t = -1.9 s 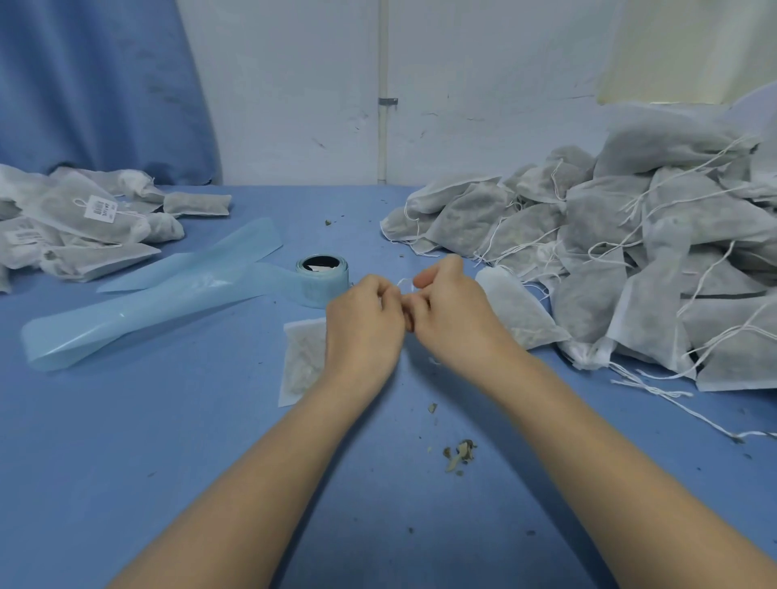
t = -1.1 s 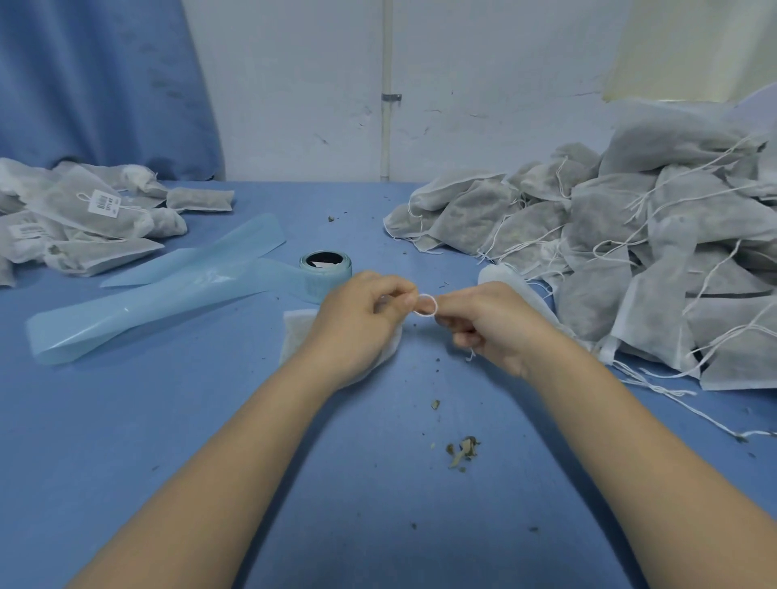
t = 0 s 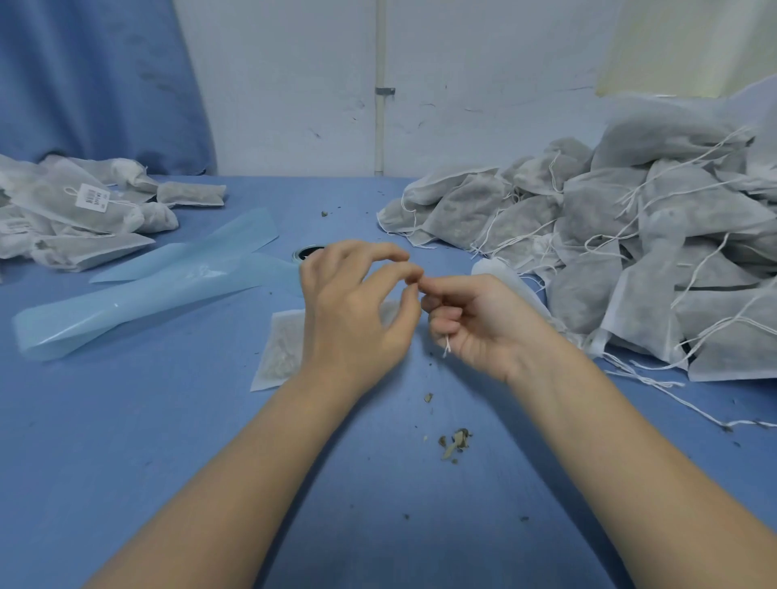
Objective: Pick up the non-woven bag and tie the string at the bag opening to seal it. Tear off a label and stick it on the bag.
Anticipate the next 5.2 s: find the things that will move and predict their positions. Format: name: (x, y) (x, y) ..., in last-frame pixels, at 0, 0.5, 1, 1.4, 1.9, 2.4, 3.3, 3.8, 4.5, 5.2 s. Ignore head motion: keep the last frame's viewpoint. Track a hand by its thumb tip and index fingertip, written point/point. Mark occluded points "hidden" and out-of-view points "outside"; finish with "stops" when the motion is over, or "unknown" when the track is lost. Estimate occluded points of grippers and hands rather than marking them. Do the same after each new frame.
filled non-woven drawstring bag: (288, 349) (285, 348) (288, 350) (404, 381) (429, 315) (394, 313) (279, 254) (279, 253) (280, 251) (332, 260)
label roll with trailing blue backing strip: (305, 261) (305, 261) (305, 261) (305, 261) (305, 261) (305, 261) (319, 261) (316, 274) (319, 268) (319, 268)
small white printed label: hidden hidden hidden hidden hidden hidden hidden hidden (312, 301) (346, 243)
left hand: (405, 279)/(414, 272) (373, 278)/(383, 284) (399, 259)/(410, 267) (350, 253)/(363, 255) (418, 290)/(430, 303) (401, 274)/(417, 285) (246, 242)/(257, 248) (246, 244)/(259, 245) (242, 234)/(253, 242) (328, 229)/(331, 236)
right hand: (413, 289)/(413, 287) (405, 280)/(407, 295) (404, 267)/(407, 272) (395, 265)/(398, 270) (478, 231)/(482, 235) (393, 291)/(392, 285) (289, 288)/(328, 251) (330, 281)/(335, 263) (308, 303)/(321, 303) (335, 235)/(348, 221)

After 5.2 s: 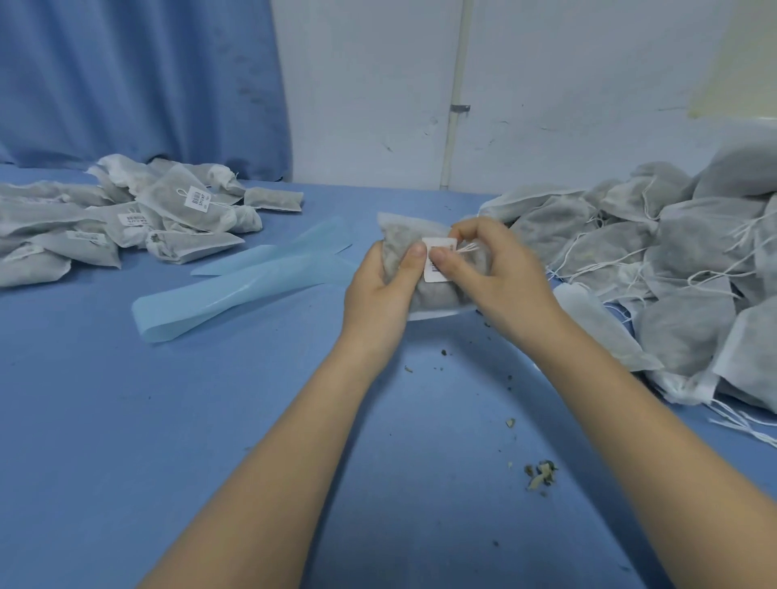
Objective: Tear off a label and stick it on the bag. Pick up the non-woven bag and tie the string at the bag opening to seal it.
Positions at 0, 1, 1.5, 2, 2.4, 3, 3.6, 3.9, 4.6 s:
filled non-woven drawstring bag: (427, 274) (406, 271) (22, 185) hidden hidden hidden hidden hidden hidden
filled non-woven drawstring bag: (603, 330) (603, 330) (603, 330) (559, 352) (552, 358) (473, 345) (381, 344) (366, 342) (366, 351)
small white printed label: (438, 259) (406, 252) hidden hidden hidden hidden hidden hidden hidden
left hand: (422, 243)/(424, 250) (394, 229)/(405, 248) (400, 221)/(419, 238) (545, 321)/(543, 327) (565, 317)/(552, 326) (453, 315)/(464, 318) (508, 333)/(518, 275) (521, 313)/(498, 331) (485, 286)/(488, 293)
right hand: (429, 250)/(442, 237) (412, 256)/(461, 256) (363, 233)/(349, 220) (555, 266)/(544, 247) (578, 270)/(562, 253) (509, 295)/(532, 341) (518, 286)/(522, 329) (515, 303)/(520, 343) (515, 303)/(489, 268)

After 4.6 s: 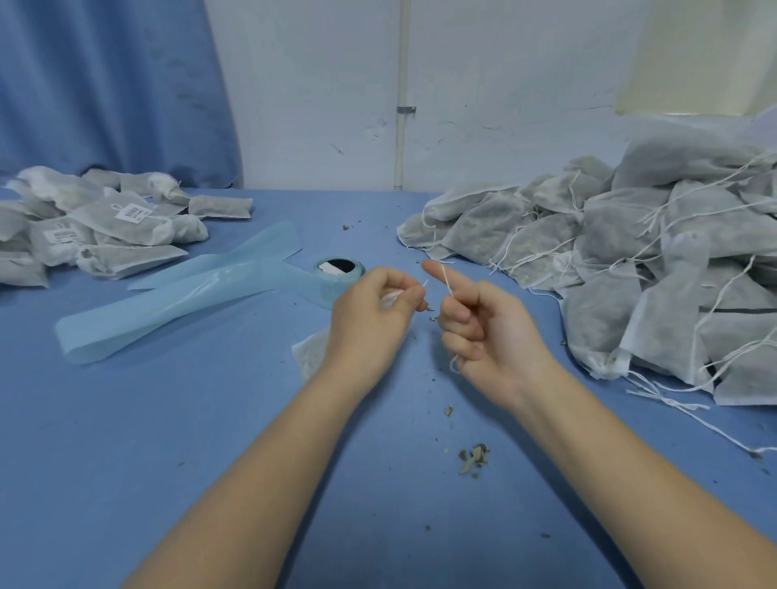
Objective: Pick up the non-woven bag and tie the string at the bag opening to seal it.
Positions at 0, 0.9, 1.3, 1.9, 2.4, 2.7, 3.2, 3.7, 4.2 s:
filled non-woven drawstring bag: (313, 355) (311, 366) (312, 367) (315, 370) (307, 369) (311, 370) (439, 381) (451, 322) (416, 314)
left hand: (419, 283)/(421, 289) (400, 283)/(416, 292) (420, 293)/(427, 308) (420, 299)/(418, 293) (414, 288)/(412, 295) (427, 282)/(432, 288) (396, 266)/(392, 266) (437, 305)/(439, 312) (418, 296)/(416, 297)
right hand: (448, 297)/(422, 265) (424, 310)/(420, 321) (433, 302)/(434, 320) (429, 306)/(426, 310) (432, 300)/(430, 307) (431, 289)/(422, 294) (447, 266)/(446, 271) (488, 255)/(489, 272) (436, 297)/(437, 302)

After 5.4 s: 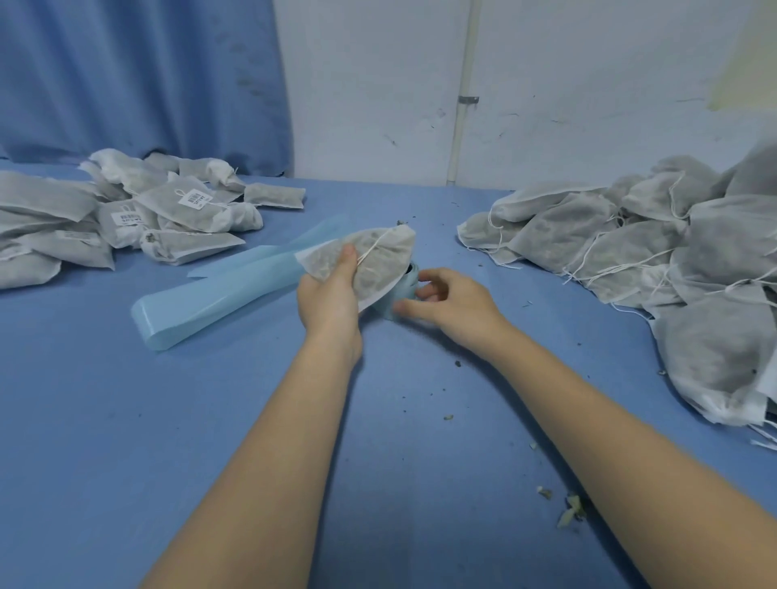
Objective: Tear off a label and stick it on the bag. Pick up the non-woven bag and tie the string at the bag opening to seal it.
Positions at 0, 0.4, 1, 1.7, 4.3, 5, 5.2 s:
filled non-woven drawstring bag: (367, 262) (353, 253) (369, 259) (436, 277) hidden (169, 283) (169, 283)
filled non-woven drawstring bag: (716, 355) (716, 355) (716, 355) (716, 355) hidden (538, 311) (486, 313)
small white printed label: hidden hidden (395, 315) (452, 272) hidden hidden hidden
left hand: (354, 246)/(350, 251) (332, 235)/(325, 247) (356, 237)/(345, 249) (434, 252)/(425, 250) (653, 317)/(650, 318) (529, 312)/(465, 239) (619, 355)/(591, 260)
right hand: (392, 303)/(408, 278) (400, 295)/(412, 273) (386, 322)/(409, 317) (443, 262)/(456, 254) (697, 278)/(670, 255) (577, 296)/(606, 345) (563, 298)/(582, 351)

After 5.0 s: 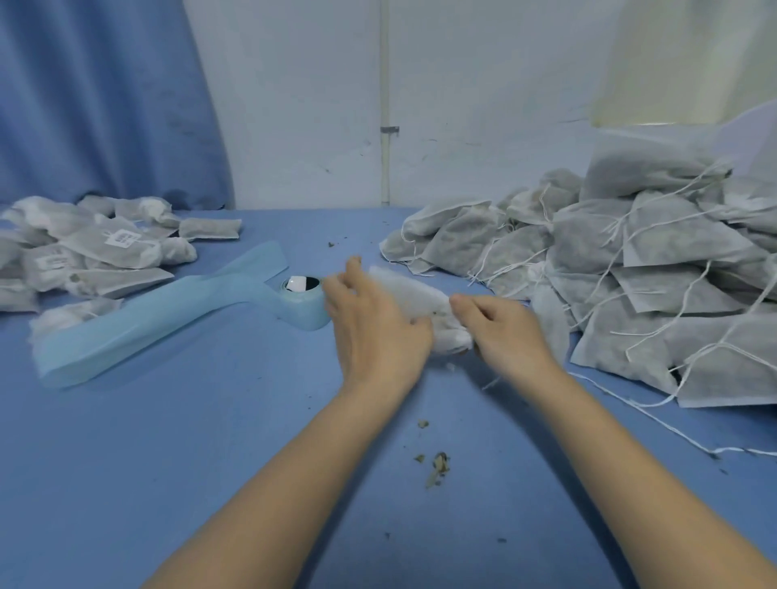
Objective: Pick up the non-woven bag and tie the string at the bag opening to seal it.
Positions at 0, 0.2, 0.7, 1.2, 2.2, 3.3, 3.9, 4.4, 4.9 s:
filled non-woven drawstring bag: (419, 310) (373, 315) (333, 335) (326, 339) (304, 361) (314, 367) (321, 376) (318, 373) (415, 403)
left hand: (415, 312)/(356, 254) (470, 337)/(455, 263) (458, 322)/(445, 295) (428, 299)/(430, 302) (391, 288)/(400, 300) (406, 292)/(407, 311) (414, 300)/(425, 291) (422, 288)/(424, 287) (384, 266)/(391, 271)
right hand: (452, 294)/(474, 332) (439, 296)/(453, 339) (453, 283)/(446, 315) (456, 299)/(457, 310) (408, 306)/(440, 306) (420, 310)/(418, 314) (437, 301)/(434, 303) (426, 293)/(420, 298) (407, 286)/(414, 292)

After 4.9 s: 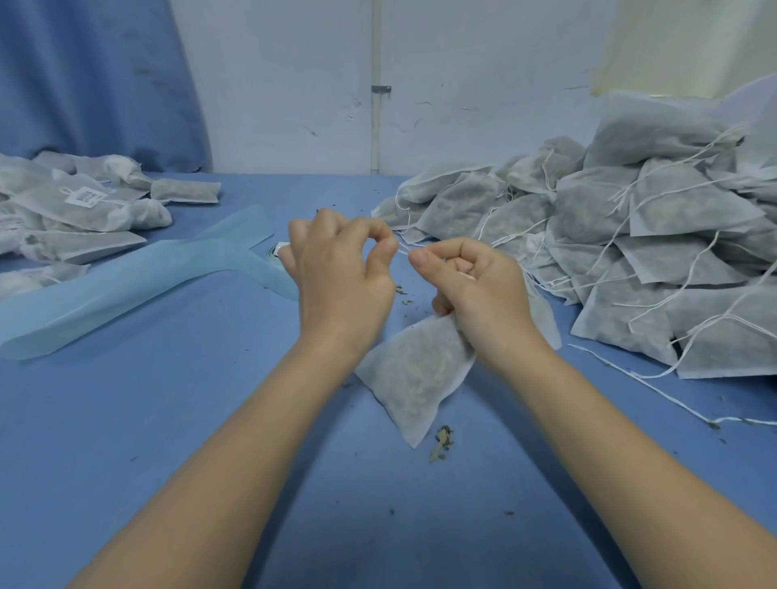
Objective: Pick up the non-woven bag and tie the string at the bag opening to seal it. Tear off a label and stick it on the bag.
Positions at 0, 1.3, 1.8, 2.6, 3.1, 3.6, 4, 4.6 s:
filled non-woven drawstring bag: (416, 374) (404, 290) (240, 235) (260, 243) (261, 243) (266, 242) (308, 242) (342, 256)
label roll with trailing blue backing strip: (284, 270) (284, 270) (284, 270) (287, 259) (277, 266) (261, 259) stops
small white printed label: hidden hidden hidden hidden (310, 279) (308, 295) (336, 267) (361, 255)
left hand: (384, 228)/(392, 234) (406, 275)/(409, 280) (214, 229)/(211, 235) (238, 237)/(239, 235) (240, 236)/(237, 233) (243, 237)/(240, 238) (308, 232)/(293, 233) (340, 234)/(347, 229)
right hand: (409, 250)/(416, 257) (420, 268)/(422, 263) (304, 290)/(324, 237) (262, 289)/(316, 251) (308, 275)/(321, 261) (299, 292)/(316, 289) (339, 274)/(338, 258) (351, 247)/(365, 234)

